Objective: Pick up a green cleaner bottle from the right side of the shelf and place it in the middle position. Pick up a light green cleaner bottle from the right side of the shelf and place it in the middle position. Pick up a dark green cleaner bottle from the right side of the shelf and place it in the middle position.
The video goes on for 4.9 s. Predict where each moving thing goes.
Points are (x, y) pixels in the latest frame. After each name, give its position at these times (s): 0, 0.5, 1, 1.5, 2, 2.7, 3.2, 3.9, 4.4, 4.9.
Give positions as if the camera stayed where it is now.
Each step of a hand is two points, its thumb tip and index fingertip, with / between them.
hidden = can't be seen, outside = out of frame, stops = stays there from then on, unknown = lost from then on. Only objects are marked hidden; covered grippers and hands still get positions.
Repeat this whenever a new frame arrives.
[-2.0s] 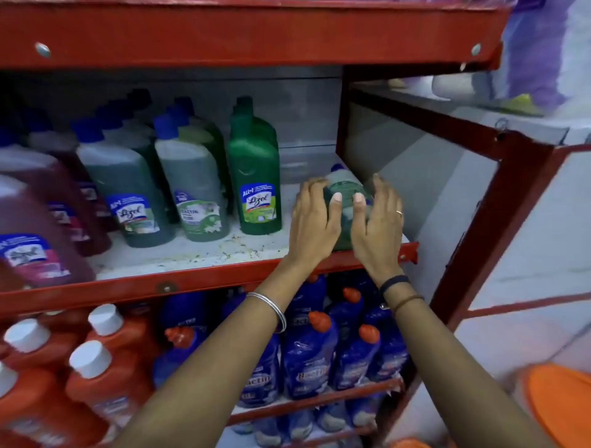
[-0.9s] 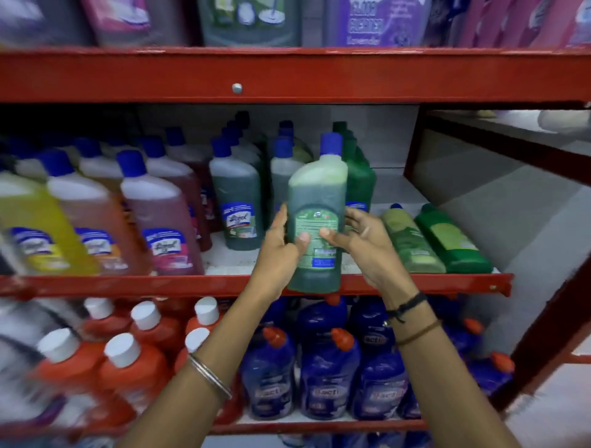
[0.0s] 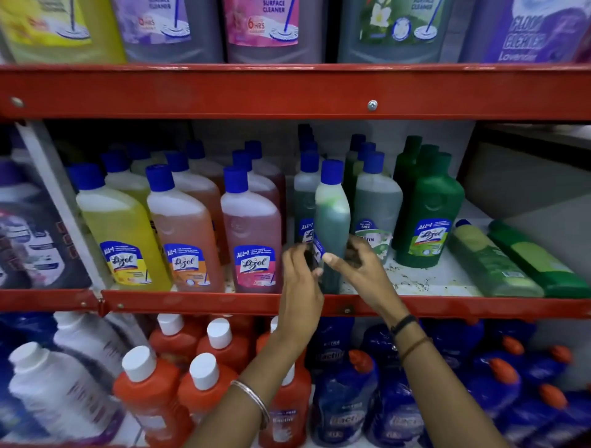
green Lizol bottle with blue cap: (331, 229) (320, 228) stops
light green Bactin bottle with blue cap: (490, 261) (490, 261) (486, 253) (478, 257) (504, 241) (385, 234) (389, 229) (383, 230) stops
dark green Lizol bottle with green cap: (537, 260) (537, 260) (537, 260) (537, 260) (537, 260) (537, 260) (537, 260) (537, 260) (543, 260) (520, 234)
left hand: (316, 269)/(310, 242) (320, 278)/(289, 239) (452, 269)/(443, 241) (512, 261)/(484, 259) (517, 270)/(500, 253) (383, 273)/(368, 243) (394, 274)/(376, 255) (404, 275)/(392, 245) (539, 263)/(499, 257) (521, 258)/(475, 215)
right hand: (324, 255)/(328, 237) (338, 240)/(334, 250) (474, 251)/(482, 247) (526, 262)/(524, 262) (523, 247)/(519, 242) (390, 261)/(396, 236) (378, 243)/(397, 231) (422, 246)/(423, 230) (549, 253)/(554, 264) (519, 244)/(515, 235)

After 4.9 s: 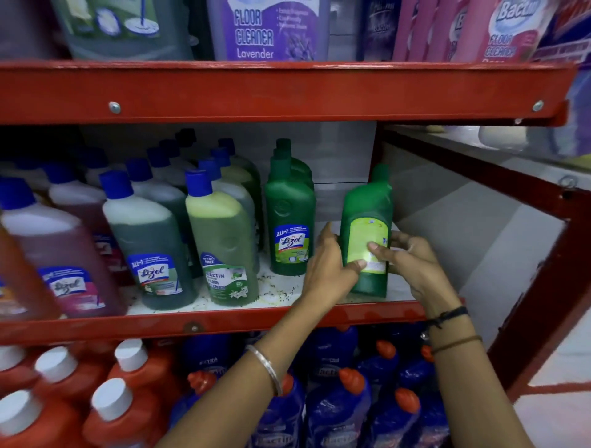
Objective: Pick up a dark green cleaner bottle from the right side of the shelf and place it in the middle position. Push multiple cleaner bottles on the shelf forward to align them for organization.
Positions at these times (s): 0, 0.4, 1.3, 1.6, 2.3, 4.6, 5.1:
dark green Lizol bottle with green cap: (367, 236) (304, 238) (296, 240) (295, 241) (293, 248) stops
left hand: (365, 261)/(328, 219) (288, 274)/(268, 231) (274, 296)/(263, 246) (276, 296)/(262, 235) (190, 293)/(189, 254) unknown
right hand: (369, 247)/(372, 237) (304, 267)/(315, 237) (316, 251)/(316, 235) (319, 252)/(306, 253) (246, 302)/(248, 278) (26, 279)/(82, 273) outside/(13, 274)

